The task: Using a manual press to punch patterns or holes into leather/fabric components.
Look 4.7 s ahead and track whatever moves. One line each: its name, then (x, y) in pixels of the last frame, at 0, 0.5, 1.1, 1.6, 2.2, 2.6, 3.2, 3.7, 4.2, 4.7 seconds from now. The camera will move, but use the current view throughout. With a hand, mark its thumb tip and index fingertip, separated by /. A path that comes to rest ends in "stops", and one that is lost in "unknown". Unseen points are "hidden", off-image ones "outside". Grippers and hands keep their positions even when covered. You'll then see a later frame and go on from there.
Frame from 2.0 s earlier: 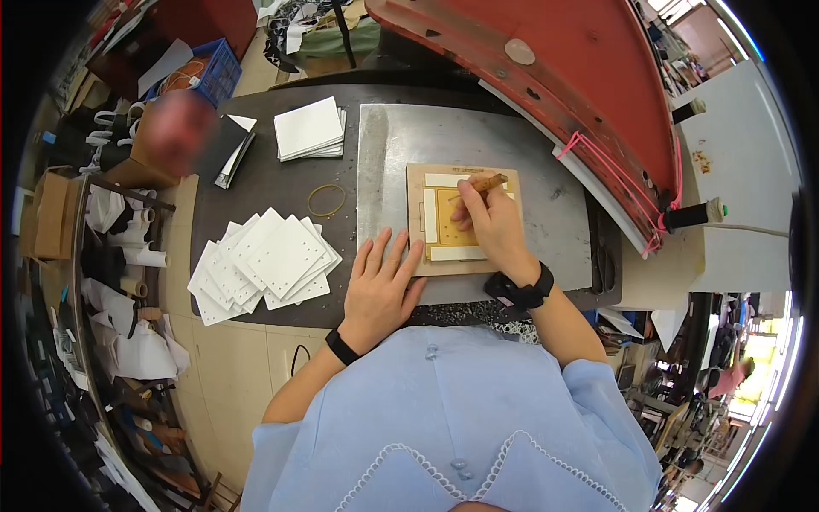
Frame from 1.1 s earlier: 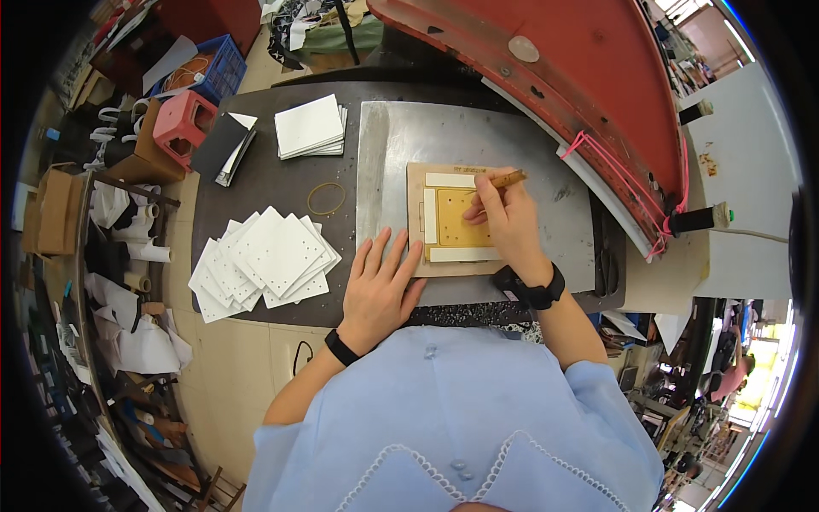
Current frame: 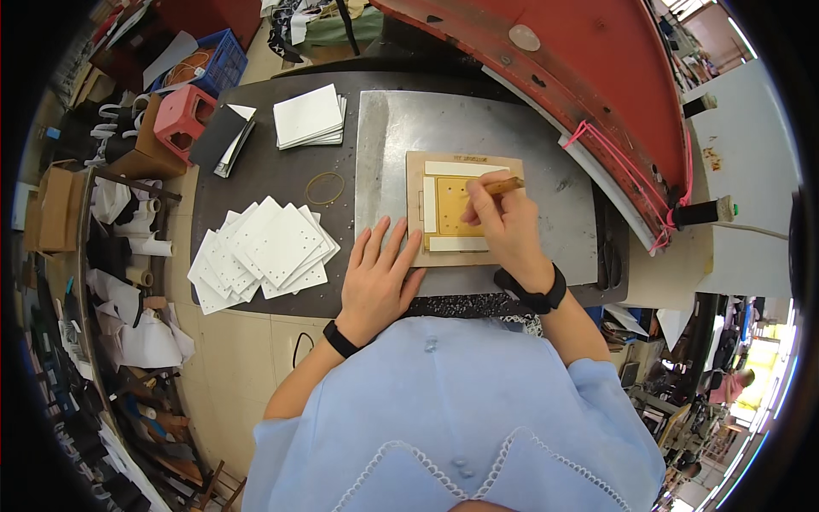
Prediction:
wooden-handled awl: (498, 188) (478, 203) (472, 211) (484, 212) (460, 224) (468, 222) (490, 215) (486, 224) (539, 203) (529, 207)
right hand: (470, 188)/(469, 192) (456, 206)/(456, 211) (449, 212)/(456, 213) (460, 215)/(461, 218) (442, 228)/(451, 228) (451, 224)/(457, 223) (469, 218)/(470, 220) (463, 229)/(467, 226) (515, 198)/(512, 199) (511, 205)/(509, 209)

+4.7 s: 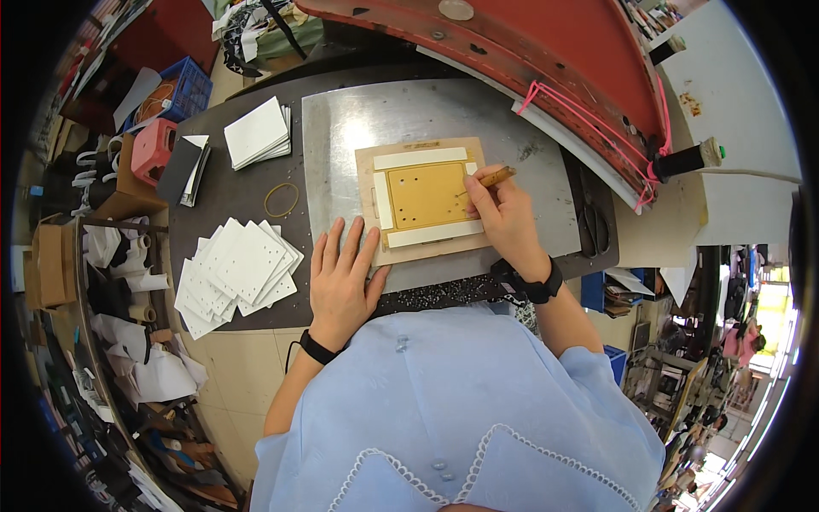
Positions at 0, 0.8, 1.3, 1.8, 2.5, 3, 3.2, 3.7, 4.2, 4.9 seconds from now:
wooden-handled awl: (490, 180) (470, 188) (496, 187) (489, 194) (489, 197) (481, 202) (464, 200) (501, 197) (499, 200) (489, 196)
right hand: (469, 181)/(470, 186) (453, 196)/(461, 195) (472, 187)/(473, 193) (465, 196)/(469, 197) (464, 197)/(466, 200) (457, 206)/(461, 204) (445, 209)/(452, 207) (479, 195)/(479, 202) (476, 201)/(477, 206) (468, 201)/(475, 206)

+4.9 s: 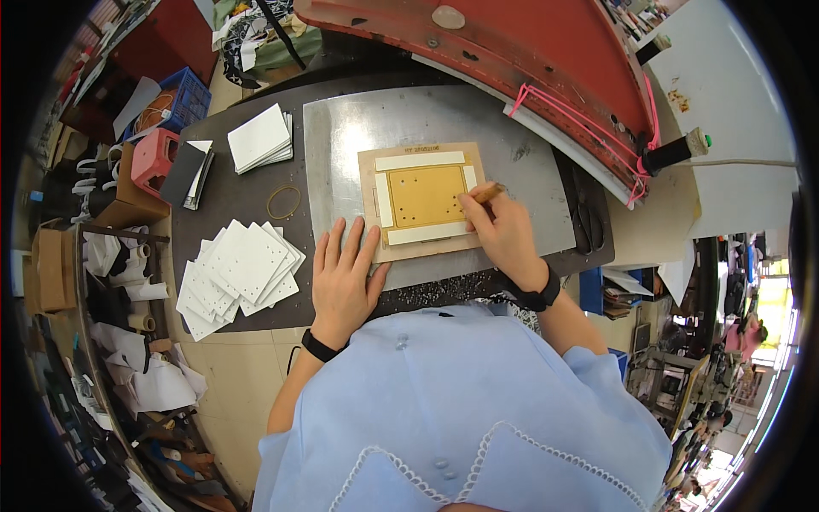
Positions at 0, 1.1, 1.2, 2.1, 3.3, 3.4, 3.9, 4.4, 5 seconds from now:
wooden-handled awl: (484, 195) (476, 203) (476, 202) (482, 193) (550, 192) (532, 217) (518, 260) (480, 241) (464, 244)
wooden cutting die with yellow centre: (425, 198) (425, 198) (425, 198) (430, 192) (431, 125) (423, 157) (405, 238) (405, 242) (411, 244)
left hand: (381, 264)/(373, 227) (381, 264)/(373, 227) (381, 264)/(373, 227) (384, 255)/(368, 220) (353, 194)/(355, 165) (360, 231)/(351, 190) (359, 298)/(357, 278) (358, 285)/(360, 278) (360, 276)/(369, 272)
right hand: (464, 199)/(470, 205) (458, 206)/(465, 207) (458, 206)/(465, 206) (464, 198)/(468, 201) (529, 165)/(523, 148) (510, 194)/(506, 178) (494, 254)/(487, 241) (456, 244)/(459, 243) (440, 254)/(454, 252)

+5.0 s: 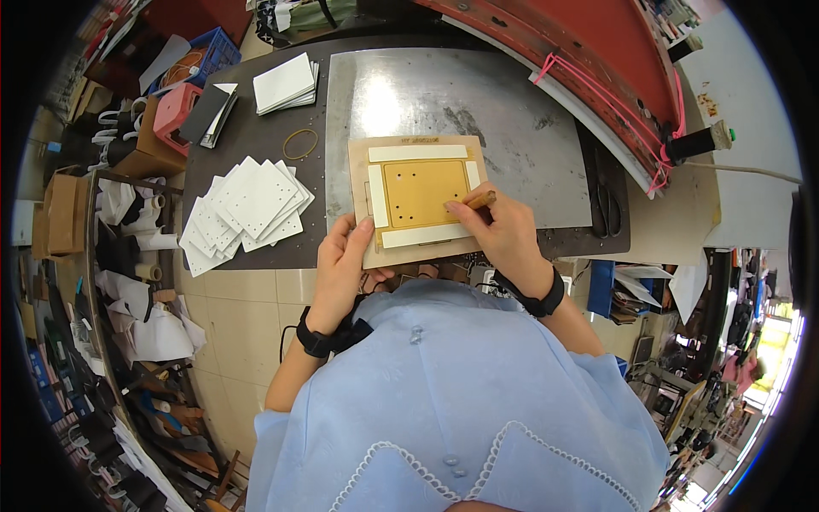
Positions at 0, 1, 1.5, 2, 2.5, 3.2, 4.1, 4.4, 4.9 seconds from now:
wooden-handled awl: (476, 201) (475, 183) (492, 188) (495, 190) (483, 194) (475, 153) (454, 145) (446, 151) (464, 147)
right hand: (451, 207)/(465, 209) (451, 189)/(465, 192) (463, 187)/(471, 196) (468, 188)/(472, 194) (456, 200)/(466, 201) (446, 152)/(448, 161) (423, 149)/(432, 161) (415, 162)/(422, 166) (419, 155)/(428, 163)

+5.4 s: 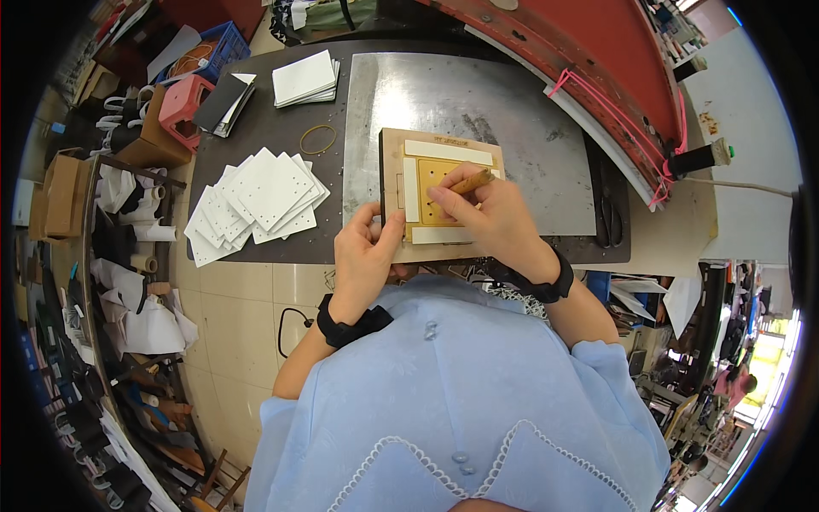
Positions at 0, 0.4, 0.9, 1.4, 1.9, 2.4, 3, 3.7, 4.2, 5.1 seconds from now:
wooden-handled awl: (467, 184) (550, 173) (612, 213) (620, 219) (670, 34) hidden hidden hidden hidden hidden
wooden cutting die with yellow centre: (448, 193) (447, 191) (394, 81) (420, 178) (406, 174) (344, 154) (300, 141) (462, 84) (445, 255) (448, 289)
left hand: (400, 213)/(400, 213) (385, 205)/(394, 206) (316, 138)/(345, 137) (352, 188)/(366, 200) (347, 193)/(357, 201) (269, 195)/(285, 183) (239, 198)/(258, 189) (402, 81)/(417, 100) (370, 242)/(393, 265) (383, 308)/(402, 313)
right hand: (433, 195)/(441, 199) (504, 167)/(501, 168) (599, 179)/(585, 161) (610, 186)/(597, 170) (672, 21)/(666, 34) outside outside (527, 120)/(507, 131) (530, 292)/(504, 294) (522, 315)/(502, 321)

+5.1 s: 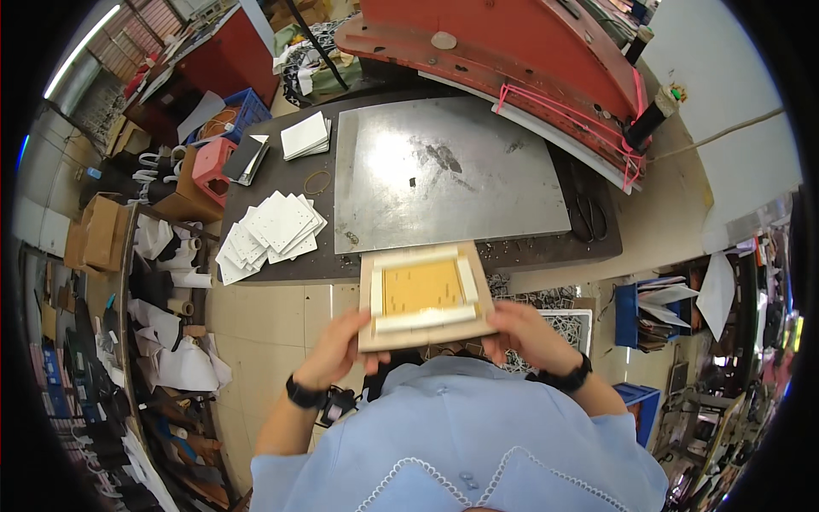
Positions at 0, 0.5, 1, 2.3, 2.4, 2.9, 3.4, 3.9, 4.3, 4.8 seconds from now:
wooden cutting die with yellow centre: (422, 291) (436, 187) (449, 184) stops
white leather piece with black reverse: (242, 157) (242, 157) (242, 157) (226, 144) (233, 142) (264, 164) (254, 154) (264, 144) (308, 135) (338, 234)
stack of white leather pieces: (253, 161) (253, 161) (253, 161) (253, 161) (253, 161) (260, 172) (243, 151) (266, 133) (309, 141) (300, 122)
left hand: (365, 308)/(386, 317) (371, 223)/(393, 227) (277, 167)/(281, 158) (225, 148)/(221, 155) (219, 141)/(222, 146) (260, 169)/(243, 171) (251, 167)/(235, 152) (261, 156)/(257, 135) (301, 135)/(301, 123) (324, 218)/(326, 214)
right hand: (491, 308)/(478, 318) (501, 209)/(491, 221) (533, 210)/(533, 199) (473, 203)/(469, 201) (478, 203)/(474, 200) (483, 207)/(479, 205) unknown

